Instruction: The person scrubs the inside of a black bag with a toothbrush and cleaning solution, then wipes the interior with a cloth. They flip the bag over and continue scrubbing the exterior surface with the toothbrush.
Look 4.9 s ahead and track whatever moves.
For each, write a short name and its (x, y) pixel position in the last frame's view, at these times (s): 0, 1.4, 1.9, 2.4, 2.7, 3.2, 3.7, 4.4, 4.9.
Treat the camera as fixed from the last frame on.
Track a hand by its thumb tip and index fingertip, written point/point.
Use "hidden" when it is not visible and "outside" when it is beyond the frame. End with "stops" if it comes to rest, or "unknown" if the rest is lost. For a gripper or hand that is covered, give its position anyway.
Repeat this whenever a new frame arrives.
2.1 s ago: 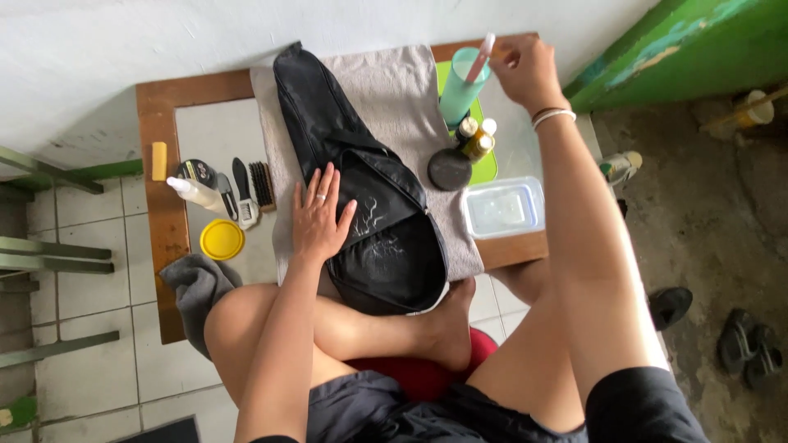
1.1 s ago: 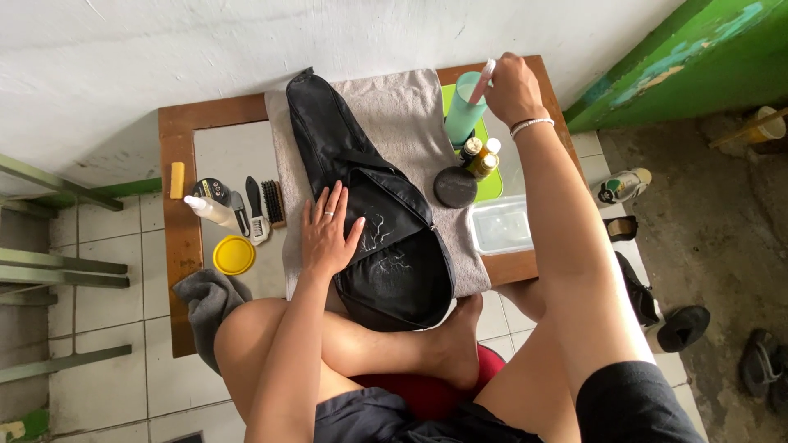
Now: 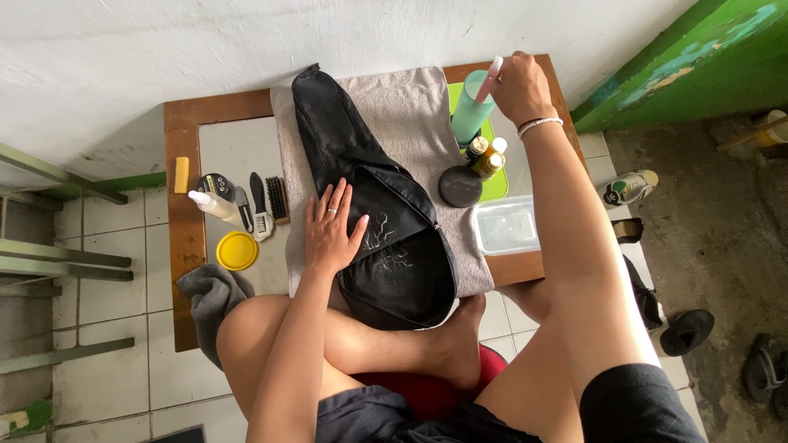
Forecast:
clear white toothbrush: hidden (519, 102) (525, 117) (416, 256) (406, 262) (392, 268) (396, 263) (402, 263) (403, 258)
left hand: (365, 219)/(347, 187) (364, 219)/(346, 188) (366, 216)/(348, 187) (366, 216)/(347, 188) (365, 219)/(350, 206) (366, 238)/(354, 207) (367, 237)/(354, 206) (375, 251)/(356, 210) (367, 292)/(346, 223)
right hand: (497, 74)/(501, 80) (537, 115)/(537, 106) (532, 140)/(529, 135) (439, 274)/(439, 276) (427, 276)/(429, 276) (411, 277)/(404, 272) (414, 275)/(407, 271) stops

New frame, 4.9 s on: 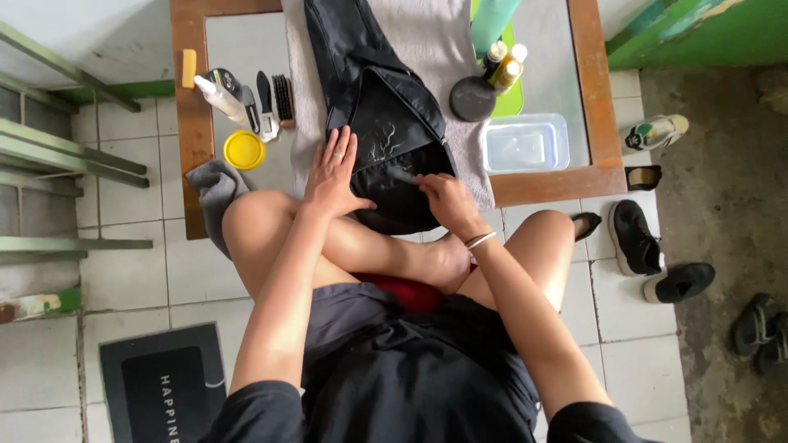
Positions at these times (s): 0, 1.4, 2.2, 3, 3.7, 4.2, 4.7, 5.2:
black sling bag: (387, 119) (387, 119) (387, 119) (387, 119) (387, 119) (392, 114) (394, 120) (391, 95)
clear white toothbrush: (408, 177) (401, 190) (408, 184) (419, 177) (422, 181) (434, 168) (463, 167) (476, 164)
left hand: (369, 210)/(353, 137) (364, 163)/(355, 135) (367, 171)/(355, 138) (364, 171)/(355, 137) (362, 174)/(355, 136) (359, 147)/(346, 141) (368, 123)/(357, 113) (365, 109)/(352, 84)
right hand: (419, 194)/(415, 193) (415, 190)/(410, 190) (431, 184)/(425, 183) (443, 177)/(436, 179) (439, 189)/(437, 186) (448, 179)/(449, 179) (459, 194)/(465, 191) (467, 187)/(465, 185)

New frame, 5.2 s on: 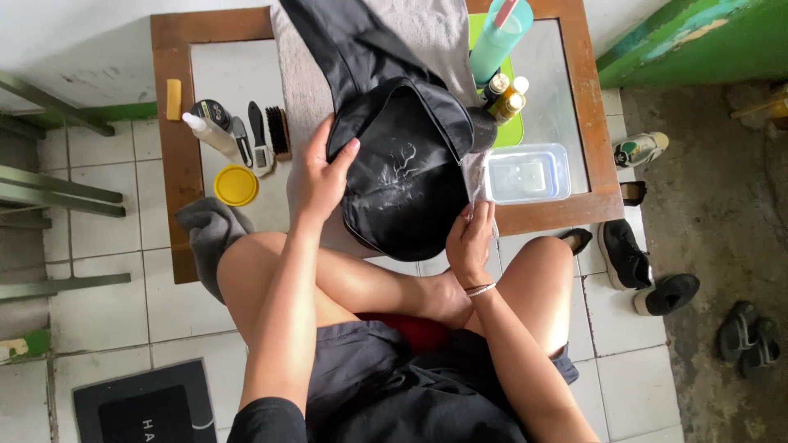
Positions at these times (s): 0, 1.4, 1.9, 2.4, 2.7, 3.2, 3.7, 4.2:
black sling bag: (394, 135) (372, 108) (374, 116) stops
clear white toothbrush: (474, 193) (365, 183) (532, 100) outside hidden hidden hidden (494, 14)
pink brush: (505, 14) (505, 14) (505, 14) (505, 14) outside (521, 17) (534, 23) (525, 34)
left hand: (362, 142)/(348, 116) (358, 215)/(341, 142) (341, 167)/(339, 146) (341, 165)/(340, 149) (342, 164)/(340, 146) (346, 166)/(344, 150) (343, 169)/(341, 149) (358, 187)/(339, 151)
right hand: (465, 216)/(464, 215) (385, 183)/(380, 180) (532, 110)/(528, 98) (539, 15)/outside (494, 8)/outside (532, 9)/(538, 4) (585, 55)/(583, 57) (559, 49)/(552, 37)

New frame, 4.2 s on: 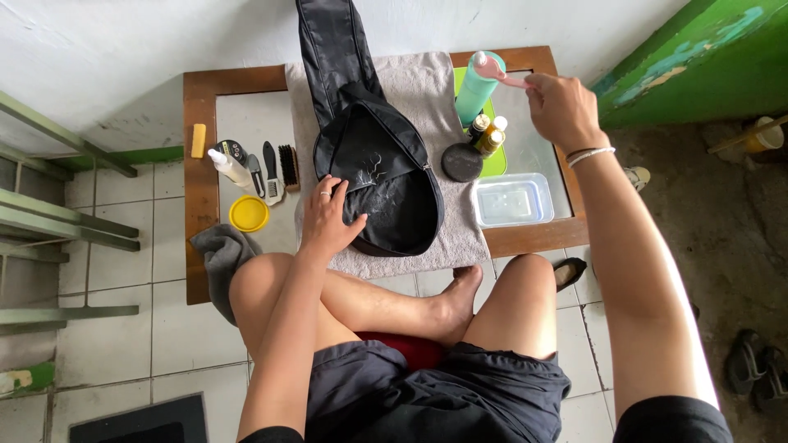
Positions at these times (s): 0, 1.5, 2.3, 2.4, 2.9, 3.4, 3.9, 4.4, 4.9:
pink brush: (506, 78) (408, 213) (402, 248) (392, 239) (397, 252) (372, 230) (364, 225) (380, 229) (404, 208)
left hand: (362, 214)/(345, 182) (332, 203)/(340, 181) (337, 196)/(335, 175) (336, 195)/(336, 175) (333, 196)/(336, 176) (333, 192)/(337, 173) (334, 181)/(335, 173) (335, 184)/(334, 173) (343, 186)/(334, 172)
right hand: (537, 89)/(531, 79) (432, 234)/(426, 217) (428, 266)/(413, 259) (415, 252)/(401, 246) (421, 270)/(410, 262) (395, 248)/(384, 240) (386, 240)/(373, 233) (401, 251)/(390, 241) (420, 234)/(413, 220)

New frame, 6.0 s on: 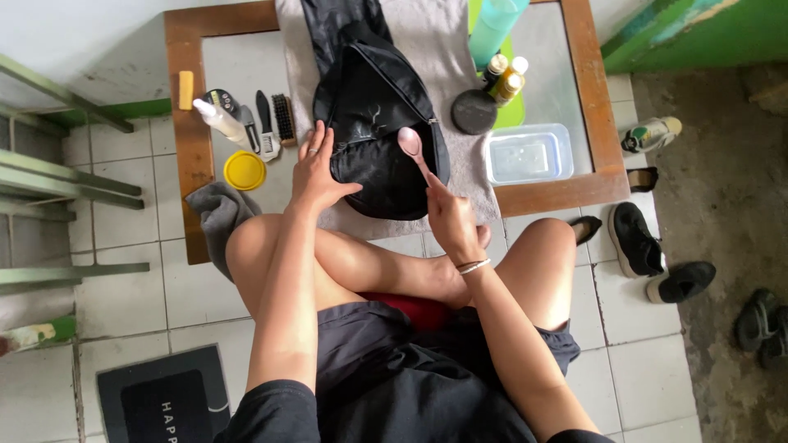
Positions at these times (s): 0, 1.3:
pink brush: (421, 162) (406, 201)
right hand: (435, 193)/(430, 175) (431, 219)/(424, 211)

